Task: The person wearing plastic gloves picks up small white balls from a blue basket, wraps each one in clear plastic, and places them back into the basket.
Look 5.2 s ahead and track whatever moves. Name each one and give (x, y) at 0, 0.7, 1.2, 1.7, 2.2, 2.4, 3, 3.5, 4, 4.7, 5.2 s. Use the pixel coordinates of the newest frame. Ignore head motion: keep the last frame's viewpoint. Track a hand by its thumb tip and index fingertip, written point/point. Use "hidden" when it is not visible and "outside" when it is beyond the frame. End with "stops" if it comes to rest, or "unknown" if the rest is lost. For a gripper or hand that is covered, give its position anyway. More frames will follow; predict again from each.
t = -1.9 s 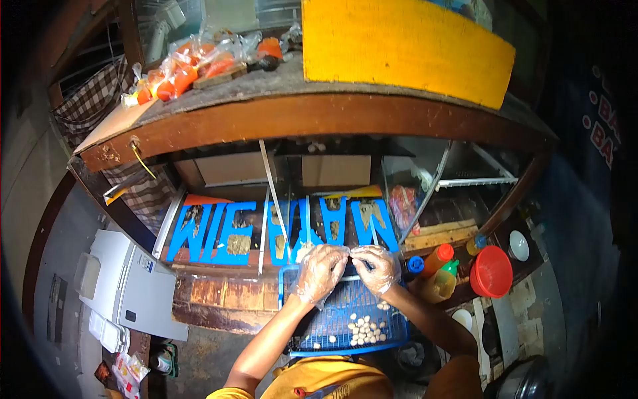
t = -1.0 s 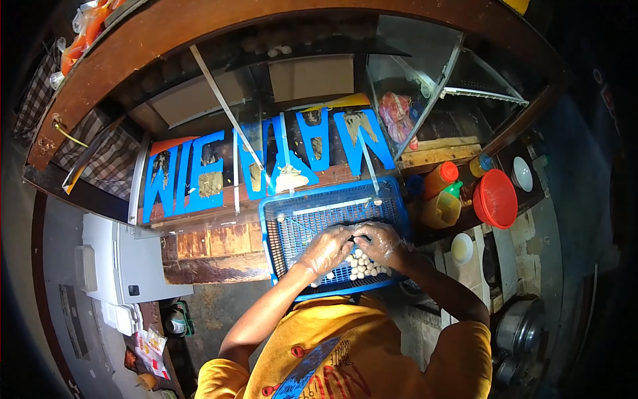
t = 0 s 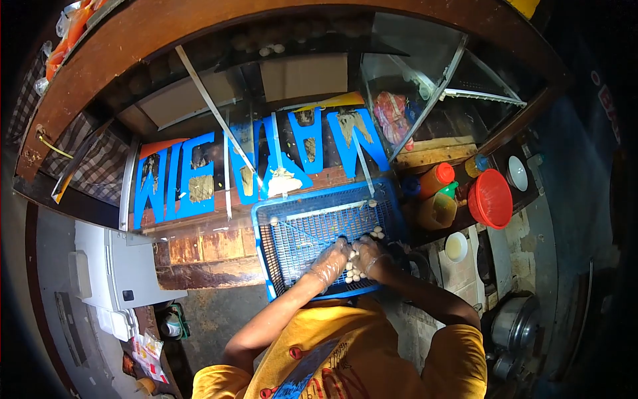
handful of small white balls: (353, 256) (352, 255) (343, 245) (337, 221) (338, 184) (333, 172) (300, 116) (288, 64) (295, 52) hidden hidden
left hand: (344, 255)/(347, 250) (344, 257)/(347, 251) (340, 255)/(340, 241) (339, 230)/(336, 213) (334, 195)/(332, 175) (329, 181)/(327, 157) (301, 120)/(299, 92) (289, 71)/(291, 47) (294, 49)/(297, 32) (298, 59)/(298, 42) (301, 82)/(304, 59)
right hand: (353, 257)/(354, 247) (351, 252)/(354, 250) (349, 248)/(347, 240) (345, 223)/(341, 208) (340, 182)/(340, 167) (337, 168)/(337, 151) (308, 111)/(308, 97) (300, 64)/(301, 55) (307, 51)/(309, 42) (309, 56)/(314, 41) (314, 76)/(313, 62)

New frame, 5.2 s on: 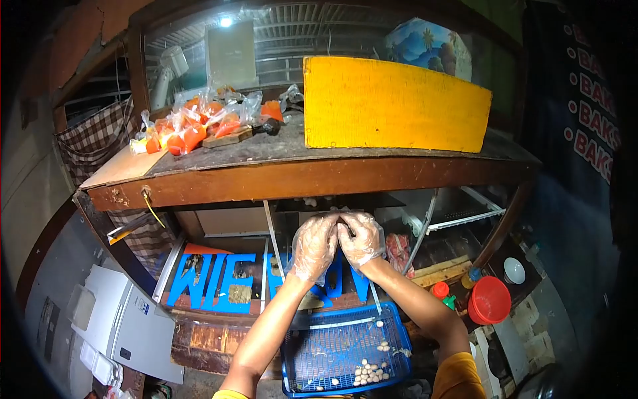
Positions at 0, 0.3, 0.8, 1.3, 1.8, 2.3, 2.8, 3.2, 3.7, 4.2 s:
handful of small white balls: (370, 373) (370, 373) (370, 373) (370, 373) (370, 373) (370, 373) (366, 366) (366, 366) (366, 366) (361, 354)
left hand: (333, 230)/(337, 216) (336, 255)/(340, 237) (342, 291)/(344, 274) (356, 322)/(359, 310) (364, 347)/(369, 338) (365, 368)/(372, 353) (362, 371)/(364, 358) (367, 371)/(365, 365) (363, 370)/(362, 363) (361, 363)/(366, 350)
right hand: (341, 226)/(341, 217) (345, 253)/(345, 237) (348, 293)/(348, 278) (360, 323)/(363, 313) (367, 346)/(370, 342) (371, 361)/(371, 357) (369, 367)/(371, 363) (367, 367)/(370, 364) (367, 366)/(369, 367) (366, 357)/(365, 352)

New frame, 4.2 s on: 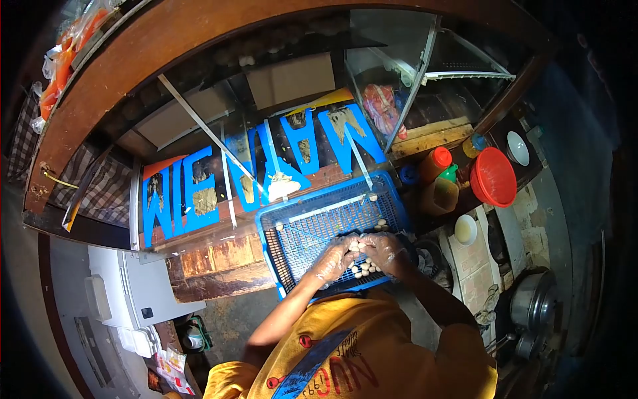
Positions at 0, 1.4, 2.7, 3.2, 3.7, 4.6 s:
handful of small white balls: (357, 246) (316, 177) (274, 61) hidden hidden hidden
left hand: (358, 255)/(362, 238) (306, 184)/(309, 154) (273, 66)/(270, 44) (273, 57)/(270, 47) (284, 63)/(276, 50) (339, 114)/(333, 80)
right hand: (363, 247)/(361, 240) (323, 176)/(324, 168) (284, 56)/(284, 50) (281, 52)/(284, 48) (291, 57)/(289, 47) (347, 114)/(341, 86)

